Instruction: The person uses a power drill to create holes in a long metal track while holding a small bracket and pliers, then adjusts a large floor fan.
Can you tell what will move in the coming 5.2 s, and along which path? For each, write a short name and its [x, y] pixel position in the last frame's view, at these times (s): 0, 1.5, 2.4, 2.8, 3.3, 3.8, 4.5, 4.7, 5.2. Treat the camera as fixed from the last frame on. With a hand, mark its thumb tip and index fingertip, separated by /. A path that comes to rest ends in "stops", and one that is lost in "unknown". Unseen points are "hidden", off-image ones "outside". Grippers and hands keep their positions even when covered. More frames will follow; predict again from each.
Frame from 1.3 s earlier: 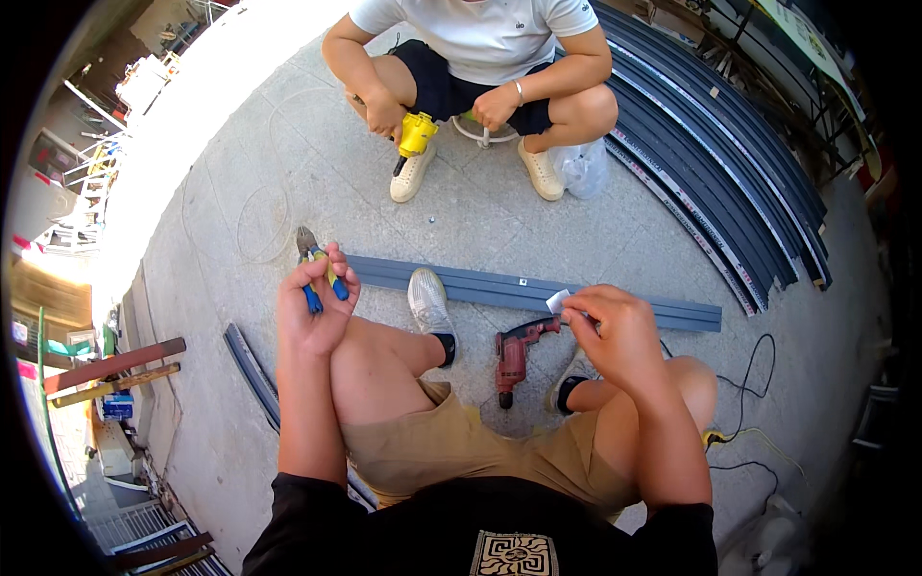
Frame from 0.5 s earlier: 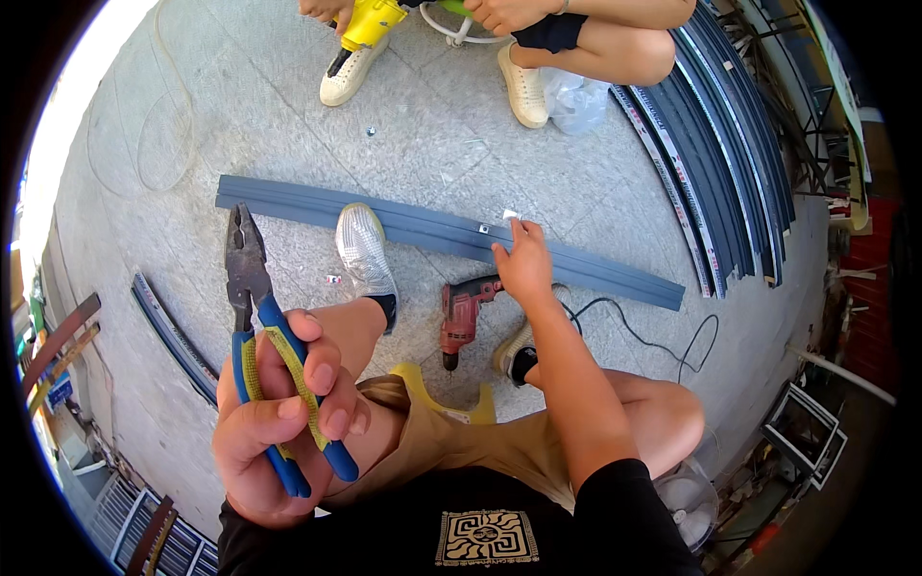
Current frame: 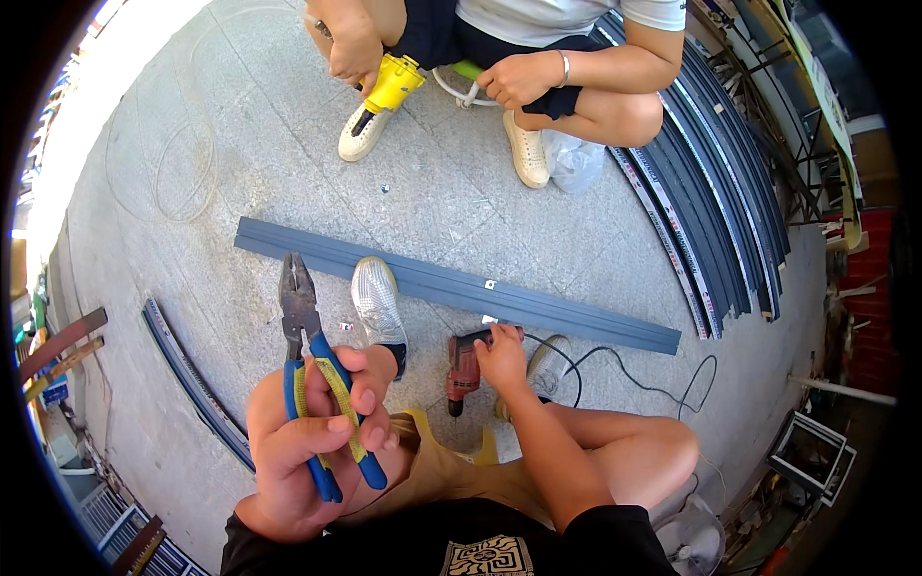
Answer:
blue and yellow pliers: [316, 367] [454, 416] [470, 416] [470, 425] [467, 436] [471, 441] [473, 443] [474, 449] [490, 466]
small silver metal bracket: [490, 321] [557, 365] [549, 401] [548, 421] [538, 430] [540, 429] [530, 408] [530, 417] [562, 443]
left hand: [335, 425]/[354, 354] [466, 452]/[477, 415] [450, 442]/[462, 406] [445, 445]/[462, 414] [437, 453]/[460, 426] [447, 458]/[459, 440] [460, 463]/[462, 443] [460, 470]/[466, 447] [465, 486]/[479, 454]
right hand: [478, 340]/[492, 324] [548, 403]/[565, 371] [566, 406]/[566, 401] [558, 421]/[565, 422] [545, 432]/[557, 435] [552, 429]/[560, 431] [533, 407]/[516, 392] [536, 414]/[517, 406] [564, 438]/[543, 422]

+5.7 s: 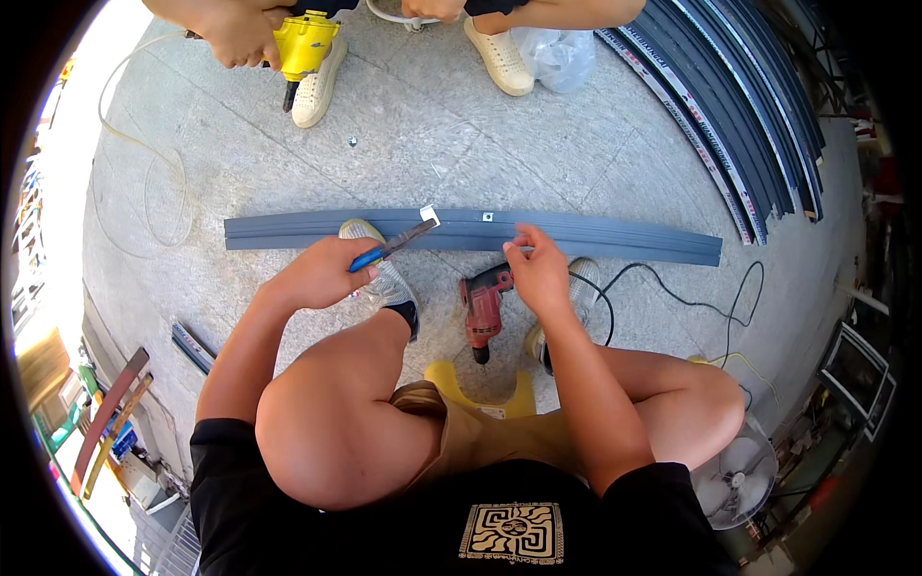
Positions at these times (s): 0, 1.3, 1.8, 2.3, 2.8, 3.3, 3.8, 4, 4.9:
blue and yellow pliers: [389, 246] [411, 264] [408, 263] [407, 263] [417, 263] [434, 274] [439, 270] [440, 259] [444, 249]
small silver metal bracket: [429, 216] [432, 232] [428, 231] [428, 229] [442, 234] [468, 245] [481, 257] [482, 252] [483, 244]
left hand: [373, 272]/[377, 258] [403, 285]/[407, 279] [402, 284]/[407, 278] [402, 286]/[406, 278] [405, 285]/[412, 276] [422, 295]/[423, 290] [421, 286]/[432, 262] [415, 267]/[434, 242] [417, 246]/[425, 239]
right hand: [510, 244]/[518, 227] [493, 221]/[493, 216] [494, 222]/[497, 211] [498, 223]/[498, 212] [508, 240]/[515, 238] [448, 262]/[447, 277] [459, 255]/[454, 270] [461, 246]/[454, 261] [504, 286]/[508, 274]

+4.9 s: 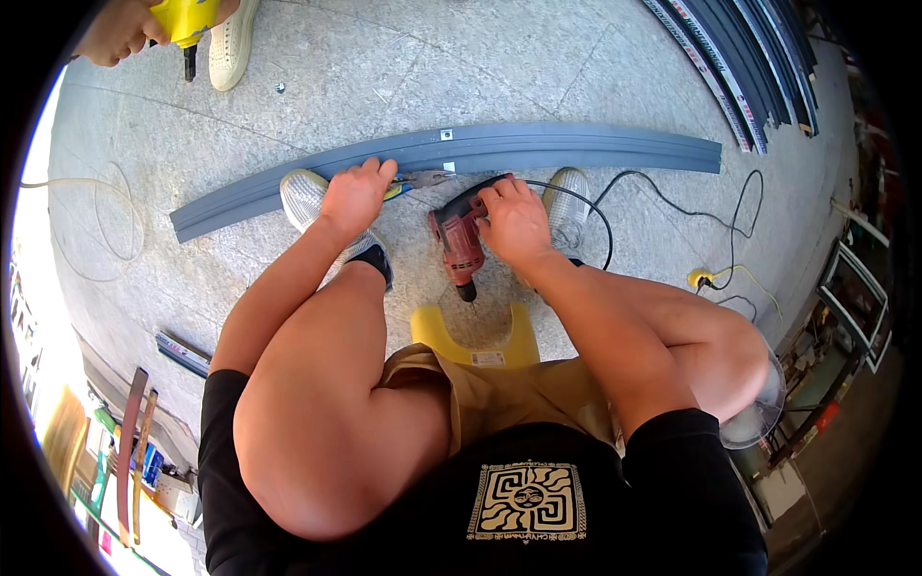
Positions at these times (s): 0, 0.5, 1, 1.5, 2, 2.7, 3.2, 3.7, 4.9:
red corded power drill: [460, 239] [464, 233] [468, 242] [470, 243] [473, 250] [517, 276] [590, 242] [547, 216] [501, 207]
right hand: [480, 213]/[484, 199] [477, 210]/[469, 194] [486, 249]/[497, 219] [489, 251]/[501, 226] [484, 264]/[504, 259] [531, 281]/[534, 266] [597, 270]/[616, 243] [561, 245]/[582, 213] [564, 251]/[574, 215]

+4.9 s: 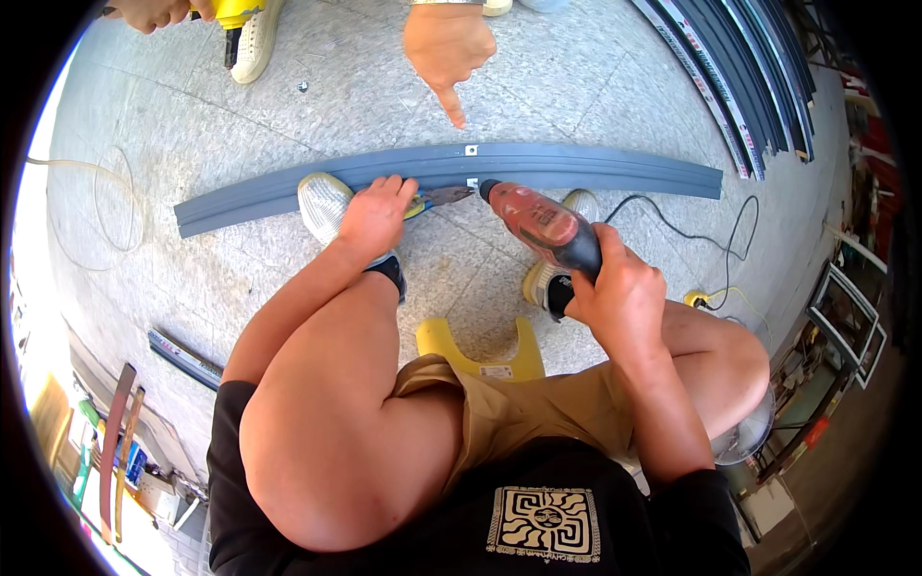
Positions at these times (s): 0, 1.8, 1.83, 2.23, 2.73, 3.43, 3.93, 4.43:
red corded power drill: [540, 223] [568, 211] [571, 212] [574, 211] [567, 217] [545, 222] [540, 223] [533, 225]
left hand: [393, 210]/[408, 186] [393, 189]/[399, 181] [393, 189]/[398, 181] [389, 191]/[395, 181] [389, 188]/[396, 181] [395, 192]/[403, 181] stops
right hand: [584, 268]/[596, 234] [591, 267]/[602, 217] [594, 265]/[605, 215] [592, 266]/[604, 220] [587, 269]/[596, 221] [569, 269]/[581, 218] stops

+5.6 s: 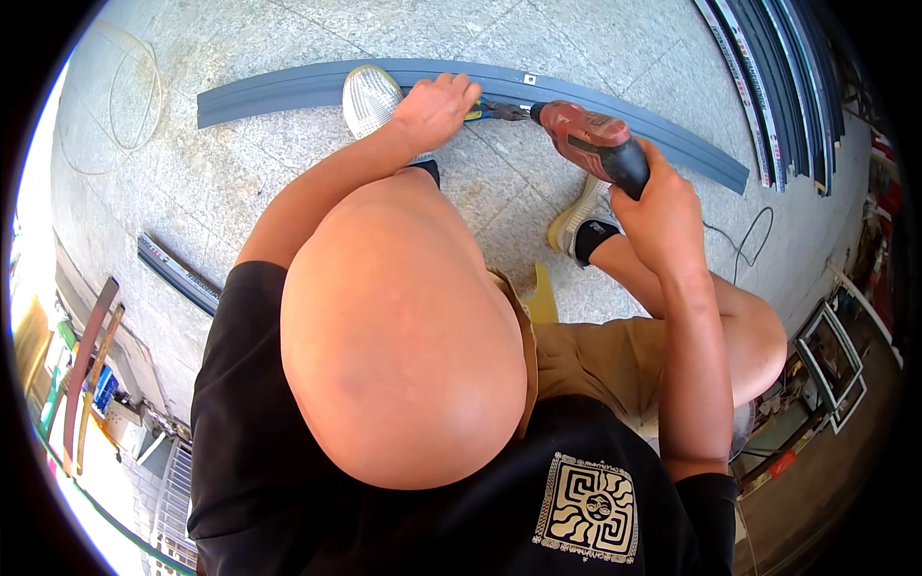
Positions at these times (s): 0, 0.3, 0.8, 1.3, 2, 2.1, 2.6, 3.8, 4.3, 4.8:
red corded power drill: [589, 140] [587, 140] [589, 139] [587, 139] [579, 144] [576, 147] [571, 157] [579, 132] stops
left hand: [456, 105]/[464, 93] [454, 105]/[464, 91] [454, 104]/[461, 94] [452, 105]/[459, 95] [442, 107]/[450, 97] [439, 108]/[446, 98] [440, 110]/[447, 101] [449, 103]/[458, 93] stops
right hand: [623, 183]/[631, 141] [621, 181]/[630, 141] [621, 184]/[633, 141] [620, 185]/[634, 143] [611, 194]/[625, 148] [608, 196]/[623, 150] [602, 217]/[618, 154] [626, 174]/[626, 125] stops

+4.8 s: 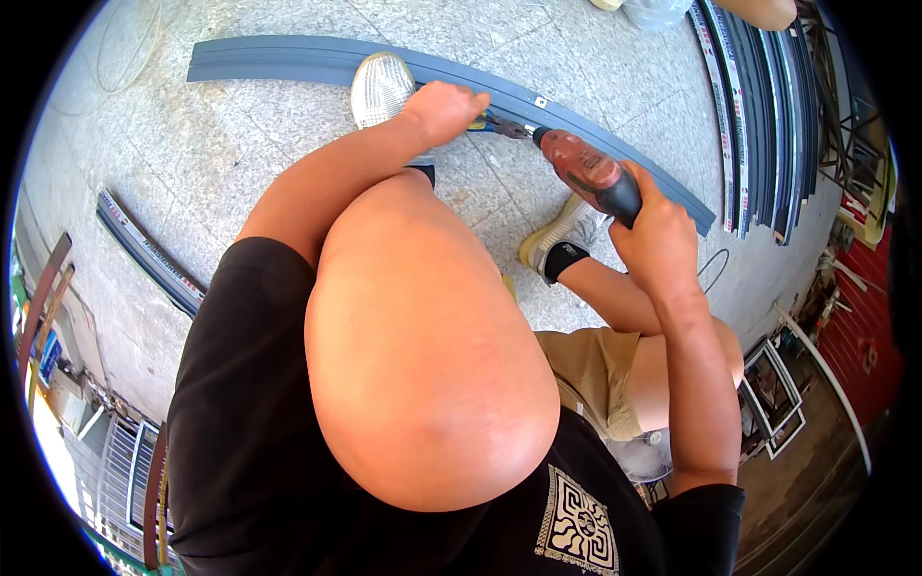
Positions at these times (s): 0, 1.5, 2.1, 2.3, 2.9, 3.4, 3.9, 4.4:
red corded power drill: [586, 170] [589, 167] [588, 166] [588, 164] [590, 160] [590, 157] [591, 157] [594, 149]
right hand: [623, 218]/[628, 164] [627, 214]/[630, 162] [628, 212]/[628, 162] [631, 209]/[631, 159] [628, 206]/[631, 160] [632, 205]/[633, 155] [633, 206]/[634, 158] [638, 199]/[635, 157]

